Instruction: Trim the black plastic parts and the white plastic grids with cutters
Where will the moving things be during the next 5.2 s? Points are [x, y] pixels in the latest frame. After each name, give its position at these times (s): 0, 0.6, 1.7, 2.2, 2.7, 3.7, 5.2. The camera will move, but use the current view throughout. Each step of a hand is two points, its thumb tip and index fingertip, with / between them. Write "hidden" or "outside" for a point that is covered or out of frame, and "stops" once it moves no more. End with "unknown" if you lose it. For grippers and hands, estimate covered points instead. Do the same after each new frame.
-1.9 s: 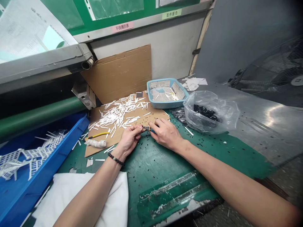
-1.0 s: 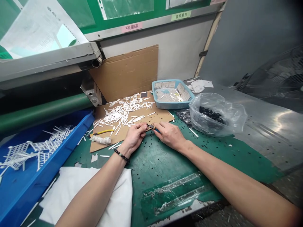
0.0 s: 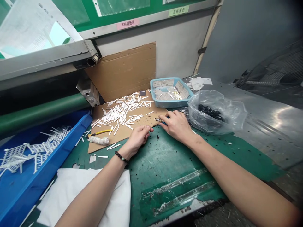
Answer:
blue-handled cutters: [162, 122] [162, 123] [153, 128] [156, 127] [157, 125] hidden hidden
small black plastic parts: hidden hidden [146, 128] [144, 126] [140, 127] hidden hidden
left hand: [152, 126]/[153, 131] [155, 131]/[151, 133] [150, 127]/[144, 130] [147, 125]/[143, 128] [140, 126]/[141, 126] [229, 93]/[235, 89] [54, 151]/[54, 144]
right hand: [160, 123]/[161, 119] [158, 123]/[159, 117] [154, 129]/[153, 124] [153, 128]/[154, 124] [155, 127]/[155, 123] [158, 130]/[156, 127] unknown

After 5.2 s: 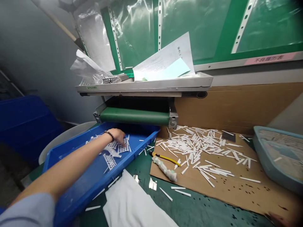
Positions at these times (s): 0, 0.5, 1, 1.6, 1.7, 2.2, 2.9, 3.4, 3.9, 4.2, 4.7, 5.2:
yellow cutters with one wrapped handle: [165, 166] [165, 166] [165, 166] [160, 160] [167, 155] outside outside outside outside outside outside outside
white plastic grid: hidden hidden [91, 165] [133, 215] [130, 218] [131, 208] [126, 207] [127, 226] [125, 225] [125, 226] [125, 225] [127, 220]
white plastic grid: [124, 146] [92, 166] [93, 164] stops
left hand: [126, 149]/[125, 141] [90, 166]/[97, 153] [93, 165]/[93, 162] outside/[138, 192] outside/[142, 197] outside/[144, 194] [130, 219]/[123, 181] outside/[123, 195] outside/[124, 195] outside/[124, 196] outside/[123, 195] outside/[124, 193]

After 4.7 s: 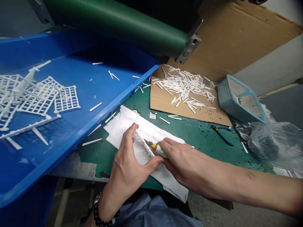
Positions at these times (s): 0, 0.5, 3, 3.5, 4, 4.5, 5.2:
yellow cutters with one wrapped handle: [158, 149] [158, 150] hidden hidden [196, 141] [168, 153] [151, 149]
right hand: [168, 162]/[163, 160] [168, 164]/[155, 155] unknown

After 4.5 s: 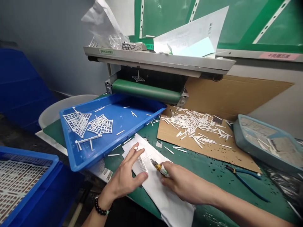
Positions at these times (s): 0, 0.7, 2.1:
yellow cutters with one wrapped handle: [161, 169] [151, 166] [152, 170]
left hand: [144, 171]/[144, 151] [149, 170]/[136, 143] [150, 171]/[136, 142]
right hand: [164, 179]/[166, 181] [153, 174]/[155, 175] [159, 179]/[151, 174]

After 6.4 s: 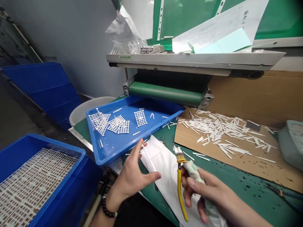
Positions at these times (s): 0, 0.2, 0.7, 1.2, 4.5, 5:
yellow cutters with one wrapped handle: [186, 173] [180, 177] [169, 174] [165, 171] hidden [193, 169]
white plastic grid: [148, 159] [154, 166] [155, 167] [154, 166] hidden hidden
white plastic grid: [117, 124] [117, 124] [117, 124] [117, 124] [117, 124] [116, 136]
left hand: [154, 171]/[138, 137] [163, 178]/[148, 148] [164, 178]/[148, 147] [164, 178]/[147, 146] [127, 135]/[129, 130] [125, 135]/[128, 129]
right hand: [183, 178]/[178, 180] [183, 184]/[178, 179] [177, 185]/[174, 185] [170, 180]/[170, 181] unknown

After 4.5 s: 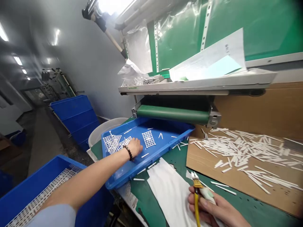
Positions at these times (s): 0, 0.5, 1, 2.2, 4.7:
yellow cutters with one wrapped handle: hidden [206, 203] [205, 202] [177, 200] hidden
white plastic grid: [127, 143] [125, 158] [129, 146] [161, 186] outside
left hand: [136, 157]/[138, 152] [134, 157]/[137, 151] [129, 149]/[130, 149] [173, 205]/[157, 167] outside

